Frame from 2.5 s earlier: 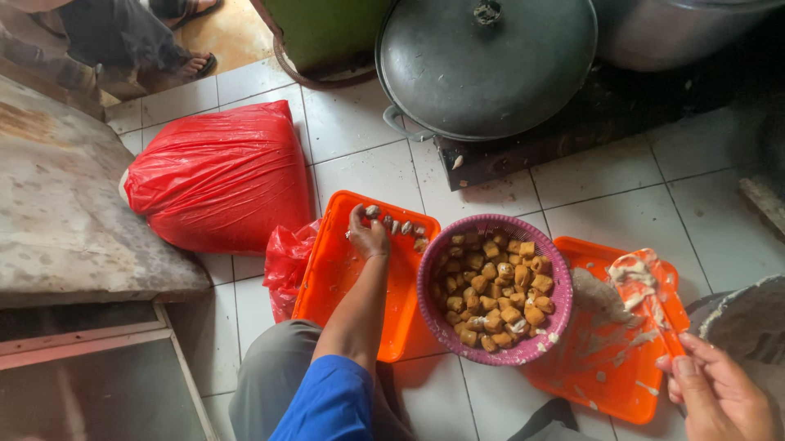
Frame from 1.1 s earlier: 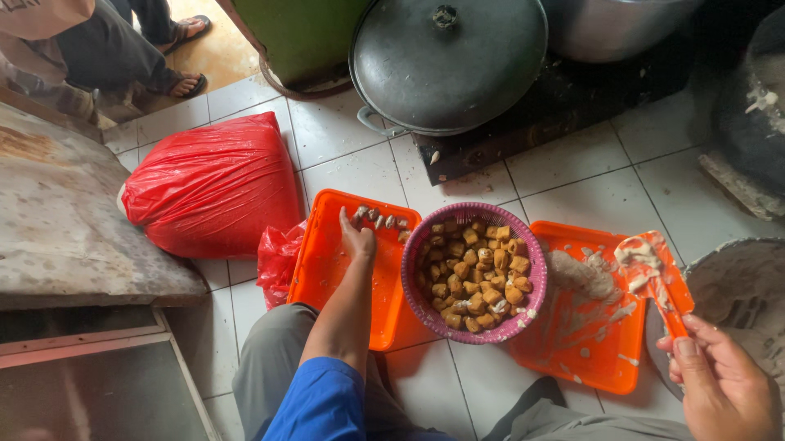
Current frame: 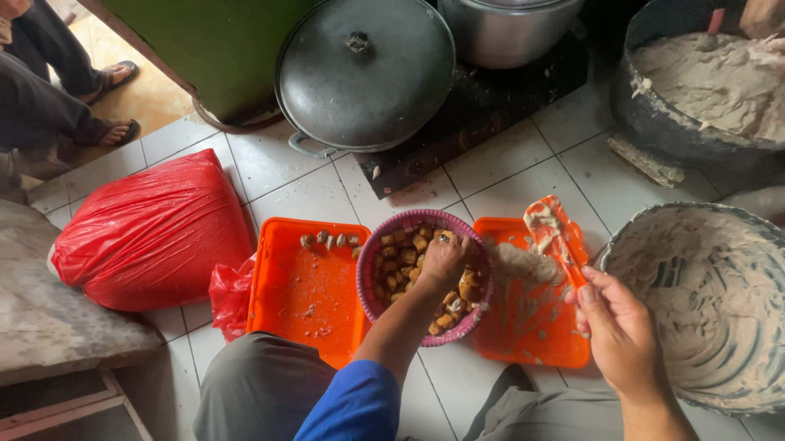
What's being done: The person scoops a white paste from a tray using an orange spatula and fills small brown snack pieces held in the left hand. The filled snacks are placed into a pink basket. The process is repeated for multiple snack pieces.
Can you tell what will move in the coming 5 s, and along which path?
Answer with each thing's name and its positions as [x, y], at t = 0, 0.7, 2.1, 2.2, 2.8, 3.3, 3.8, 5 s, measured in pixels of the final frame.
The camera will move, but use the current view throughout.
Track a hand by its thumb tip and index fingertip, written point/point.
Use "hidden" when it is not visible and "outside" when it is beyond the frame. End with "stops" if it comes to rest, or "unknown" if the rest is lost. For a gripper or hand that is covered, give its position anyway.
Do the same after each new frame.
orange spatula: [558, 245] [490, 289] [513, 268] [505, 270] [552, 285] [526, 274] [506, 341] [504, 279]
brown fried tofu piece: hidden [466, 298] [470, 316] [470, 312] [430, 312] [442, 305] [437, 304] [452, 289]
left hand: [458, 255]/[463, 240] [460, 302]/[469, 292] [459, 322]/[458, 319] [460, 320]/[459, 317] [423, 315]/[420, 315] [434, 306]/[433, 308] [428, 306]/[425, 309] [442, 285]/[440, 290]
right hand: [586, 294]/[578, 271] [468, 316]/[475, 306] [484, 315]/[495, 327] [482, 314]/[484, 324] [571, 311]/[568, 299] [545, 289]/[539, 278] [515, 343]/[511, 341] [529, 326]/[529, 309]

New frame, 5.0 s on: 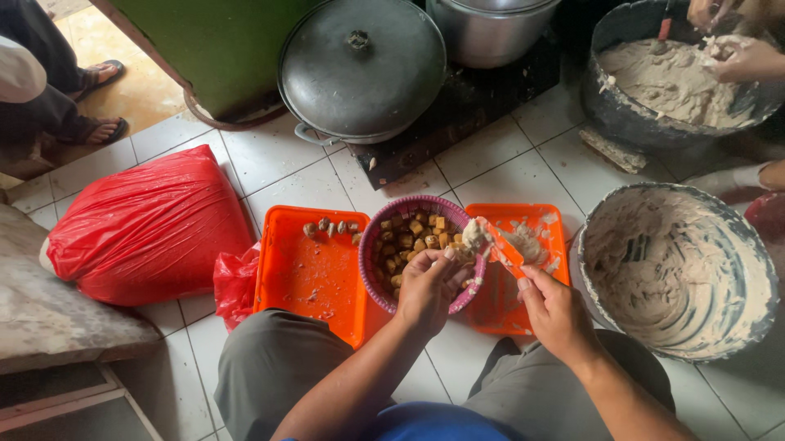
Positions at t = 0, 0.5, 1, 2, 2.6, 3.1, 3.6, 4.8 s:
orange spatula: [500, 245] [481, 265] [518, 260] [508, 290] [501, 275] [492, 277] [472, 296] [562, 244]
brown fried tofu piece: [456, 255] [449, 245] [454, 258] [454, 267] [449, 267] [450, 280] [443, 264] [291, 228]
left hand: [447, 252]/[446, 256] [439, 244]/[442, 250] [435, 255]/[434, 257] [433, 258]/[434, 263] [432, 266]/[436, 248] [435, 271]/[446, 265] [425, 257]/[437, 257] [289, 217]/[272, 210]
right hand: [525, 284]/[523, 271] [525, 304]/[511, 272] [550, 299]/[542, 292] [562, 316]/[543, 288] [530, 306]/[522, 291] [526, 306]/[516, 295] [527, 321]/[506, 292] [584, 286]/[580, 283]

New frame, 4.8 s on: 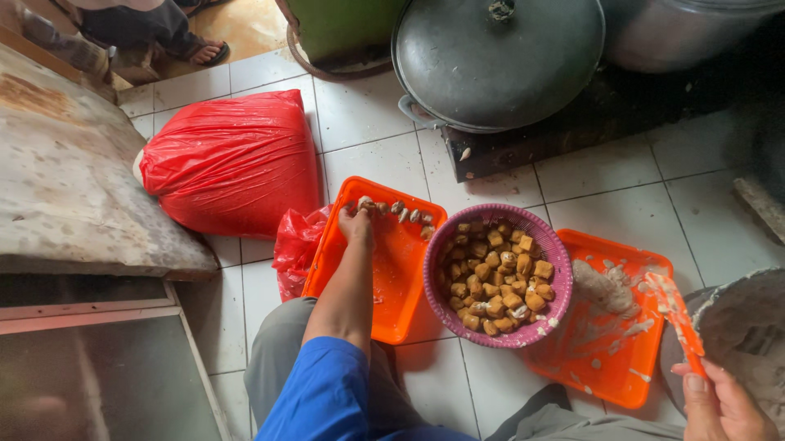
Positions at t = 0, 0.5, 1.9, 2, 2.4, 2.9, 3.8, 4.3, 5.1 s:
orange spatula: [678, 318] [636, 326] [592, 310] [591, 317] [597, 329] [618, 310] [613, 304] [585, 320] [593, 363]
brown fried tofu piece: hidden hidden [565, 335] [564, 331] [575, 347] [578, 349] [523, 317] stops
left hand: [366, 194]/[351, 181] [364, 194]/[340, 189] [554, 343]/[571, 310] [558, 343]/[565, 308] [573, 371]/[573, 328] [558, 350]/[563, 346] [512, 319]/[515, 316] [520, 319]/[520, 318] [518, 316]/[517, 314]
right hand: [692, 379]/[685, 373] [663, 367]/[663, 351] [571, 352]/[578, 327] [580, 354]/[581, 334] [588, 365]/[583, 346] [603, 357]/[581, 339] [629, 329]/[626, 312] [599, 332]/[587, 316] [613, 387]/[596, 371]

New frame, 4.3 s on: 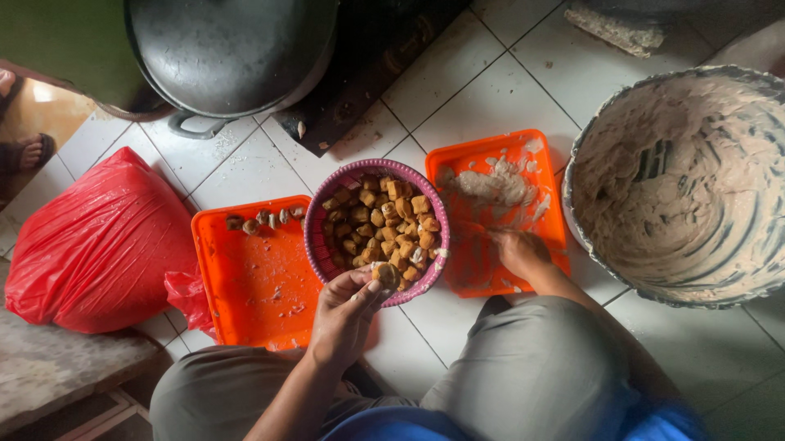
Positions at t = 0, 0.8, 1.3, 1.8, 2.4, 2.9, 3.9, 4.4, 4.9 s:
orange spatula: [481, 232] [504, 268] [541, 247] [511, 259] [476, 281] [479, 270] [463, 238] [422, 265] [406, 274]
brown fried tofu piece: [384, 276] [383, 273] [413, 248] [369, 297] [364, 294] [365, 289] [400, 252] [383, 258] [354, 269]
left hand: [372, 284]/[372, 283] [375, 280]/[374, 278] [408, 251]/[408, 252] [358, 305]/[357, 304] [354, 302]/[352, 301] [355, 299]/[355, 295] [395, 261]/[393, 258] [375, 273]/[372, 277] [346, 283]/[353, 285]
right hand: [496, 237]/[482, 226] [524, 282]/[511, 272] [567, 264]/[552, 250] [524, 273]/[521, 259] [493, 278]/[488, 270] [489, 265]/[486, 254] [505, 279]/[498, 255] [462, 302]/[454, 280] [472, 324]/[442, 300]

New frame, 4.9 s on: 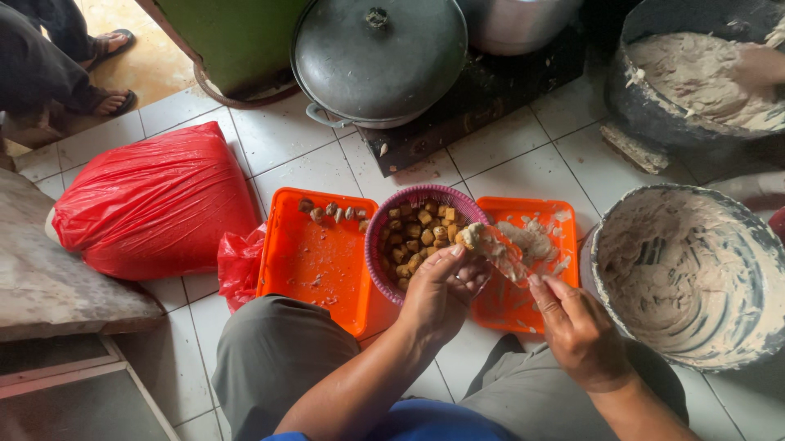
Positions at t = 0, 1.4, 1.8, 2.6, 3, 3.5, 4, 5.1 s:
orange spatula: [503, 255] [532, 281] [475, 281] [606, 202] [593, 216] [579, 219] [578, 223] [565, 227]
brown fried tofu piece: [470, 238] [456, 255] [458, 253] [339, 217] [342, 231] [349, 228] [358, 242] [358, 242]
left hand: [460, 247]/[464, 250] [435, 261]/[442, 259] [440, 260]/[440, 255] [345, 216]/[326, 202] [343, 224]/[336, 217] [348, 228]/[345, 211] [347, 232]/[329, 209] [439, 238]/[438, 224]
right hand: [548, 304]/[535, 275] [561, 321]/[556, 300] [513, 326]/[509, 302] [617, 254]/[615, 245] [608, 261]/[605, 255] [594, 262]/[590, 255] [596, 266]/[591, 259] [588, 271]/[585, 256]

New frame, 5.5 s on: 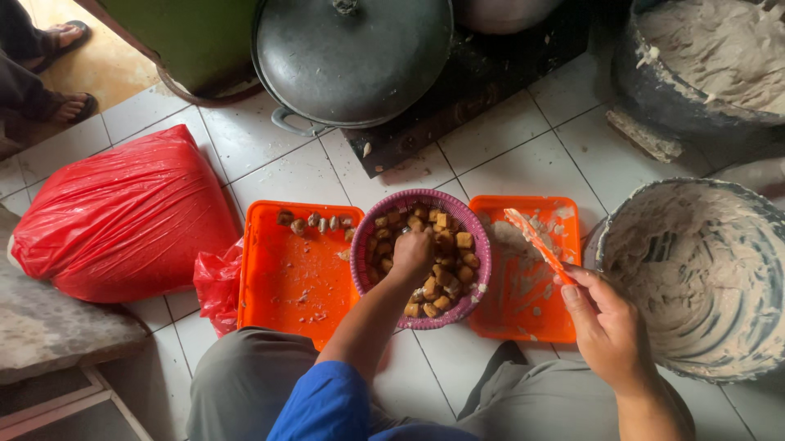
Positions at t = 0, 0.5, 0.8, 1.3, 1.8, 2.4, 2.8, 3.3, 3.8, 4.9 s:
orange spatula: [540, 246] [488, 263] [455, 281] [470, 270] [479, 277] [467, 275] [624, 210] [517, 236] [505, 280] [504, 306]
brown fried tofu piece: hidden [449, 287] [447, 298] [458, 320] [466, 305] [452, 317] [440, 304] [442, 282] [432, 277] [432, 283]
left hand: [431, 237]/[433, 233] [436, 288]/[441, 275] [436, 305]/[445, 288] [466, 341]/[447, 318] [463, 328]/[458, 307] [446, 319]/[443, 319] [427, 310]/[426, 309] [430, 287]/[433, 285] [418, 283]/[422, 280] [418, 288]/[421, 288]
right hand: [568, 290]/[563, 273] [477, 317]/[481, 286] [461, 319]/[460, 300] [483, 315]/[472, 309] [478, 317]/[467, 305] [471, 316]/[473, 299] [639, 264]/[629, 252] [526, 249]/[522, 235] [518, 284]/[511, 277] [513, 309]/[509, 298]

